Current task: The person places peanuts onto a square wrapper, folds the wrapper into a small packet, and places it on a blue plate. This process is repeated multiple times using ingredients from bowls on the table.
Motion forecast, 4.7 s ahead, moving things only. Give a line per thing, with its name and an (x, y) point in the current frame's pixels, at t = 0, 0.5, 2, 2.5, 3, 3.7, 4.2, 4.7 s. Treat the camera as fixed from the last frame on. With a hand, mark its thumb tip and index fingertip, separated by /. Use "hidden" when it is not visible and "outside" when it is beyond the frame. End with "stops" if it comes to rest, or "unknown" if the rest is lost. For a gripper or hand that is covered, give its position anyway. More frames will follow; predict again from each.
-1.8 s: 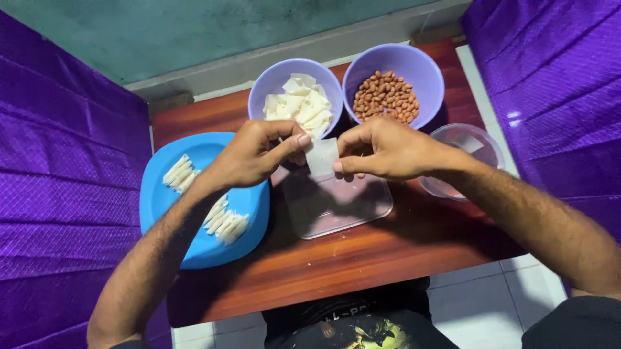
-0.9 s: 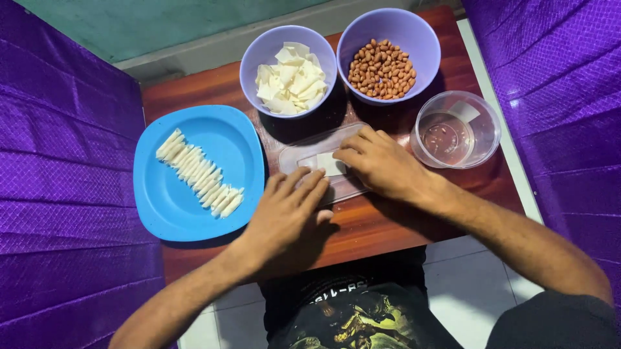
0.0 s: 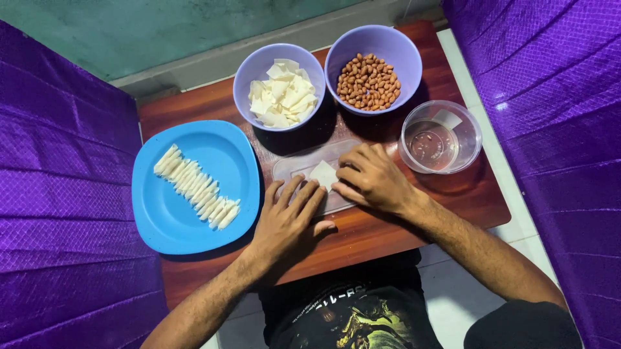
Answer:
left hand: (338, 221)/(325, 187) (337, 220)/(321, 190) (345, 220)/(329, 192) (346, 211)/(343, 183) (345, 106)/(347, 79) (354, 103)/(353, 93) (352, 75)/(359, 65) (349, 81)/(353, 73)
right hand: (333, 182)/(341, 176) (332, 190)/(338, 184) (333, 189)/(338, 179) (388, 95)/(375, 61) (375, 99)/(360, 88) (391, 71)/(382, 69) (390, 61)/(380, 63) (384, 57)/(381, 63)

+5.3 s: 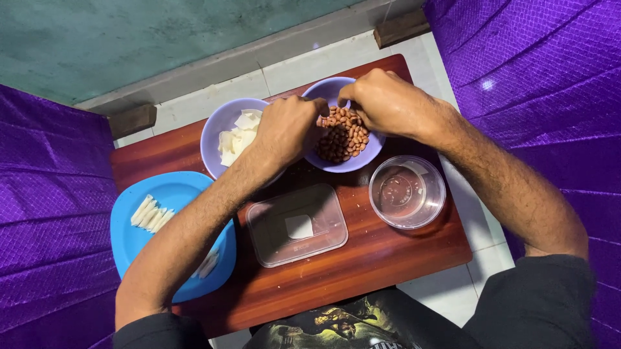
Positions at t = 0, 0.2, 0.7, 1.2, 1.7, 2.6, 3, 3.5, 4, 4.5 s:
left hand: (315, 124)/(320, 115) (307, 124)/(311, 117) (306, 128)/(309, 120) (307, 127)/(305, 120) (306, 129)/(308, 121) (327, 114)/(332, 109) (312, 115)/(324, 111) (323, 133)/(331, 122) (325, 114)/(330, 114) (320, 126)/(326, 120)
right hand: (358, 111)/(345, 109) (353, 115)/(338, 115) (337, 109)/(335, 112) (340, 110)/(339, 114) (341, 138)/(331, 120) (366, 109)/(360, 111) (345, 153)/(339, 113) (354, 112)/(341, 104) (361, 109)/(347, 99) (351, 118)/(339, 112)

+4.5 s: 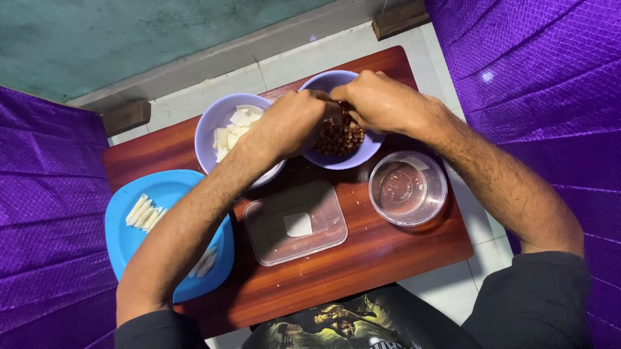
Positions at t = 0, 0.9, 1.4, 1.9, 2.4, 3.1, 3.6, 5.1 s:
left hand: (317, 124)/(323, 118) (332, 136)/(360, 116) (321, 108)/(323, 111) (311, 107)/(314, 103) (322, 119)/(322, 114) (324, 106)/(323, 105) (309, 113)/(312, 114) (331, 116)/(327, 106)
right hand: (348, 115)/(336, 109) (354, 102)/(350, 96) (360, 118)/(355, 112) (337, 129)/(332, 99) (353, 112)/(344, 103) (354, 109)/(350, 107) (342, 140)/(338, 124) (353, 110)/(338, 92)

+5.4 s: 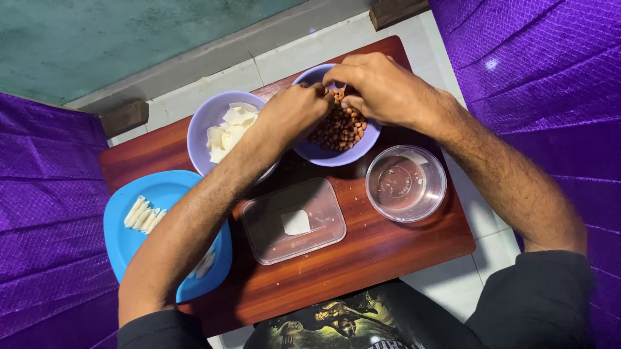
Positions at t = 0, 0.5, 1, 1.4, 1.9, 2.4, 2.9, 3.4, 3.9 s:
small brown peanut: hidden hidden hidden hidden hidden (322, 133) (297, 226) (307, 232) hidden
left hand: (314, 114)/(322, 95) (312, 121)/(333, 99) (322, 115)/(319, 109) (329, 112)/(319, 115) (329, 95)/(322, 78) (320, 141)/(321, 137) (287, 234)/(287, 235) (287, 240)/(287, 235) (294, 255)/(293, 253)
right hand: (346, 108)/(326, 82) (344, 106)/(330, 84) (343, 103)/(328, 86) (340, 107)/(329, 92) (342, 89)/(335, 78) (329, 137)/(323, 124) (306, 224)/(298, 216) (312, 234)/(306, 228) (307, 232)/(306, 229)

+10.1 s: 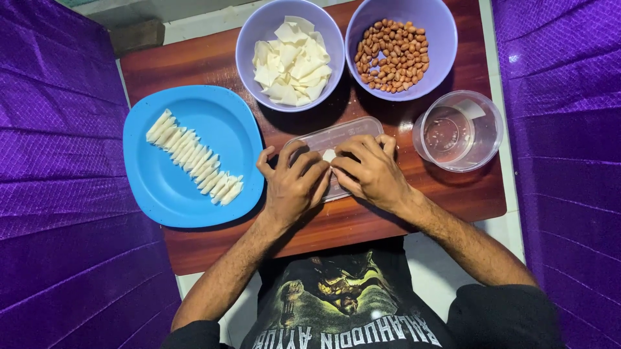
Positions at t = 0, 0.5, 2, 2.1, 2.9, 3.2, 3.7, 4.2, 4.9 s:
white square wrapper: (329, 158) (327, 157) (328, 158) (328, 158) (331, 161) (338, 165) (352, 174) (367, 182) (363, 174)
left hand: (325, 166)/(325, 167) (326, 164)/(324, 165) (325, 158)/(325, 158) (324, 158)/(325, 158) (327, 162)/(326, 160) (338, 184)/(335, 176) (360, 181)/(360, 174) (373, 185)/(370, 179) (366, 181)/(366, 175)
right hand: (335, 166)/(334, 162) (335, 163)/(332, 159) (333, 157)/(332, 153) (333, 158)/(332, 153) (333, 160)/(335, 158) (353, 174)/(352, 168) (363, 189)/(369, 178) (416, 167)/(455, 134) (383, 210)/(386, 192)

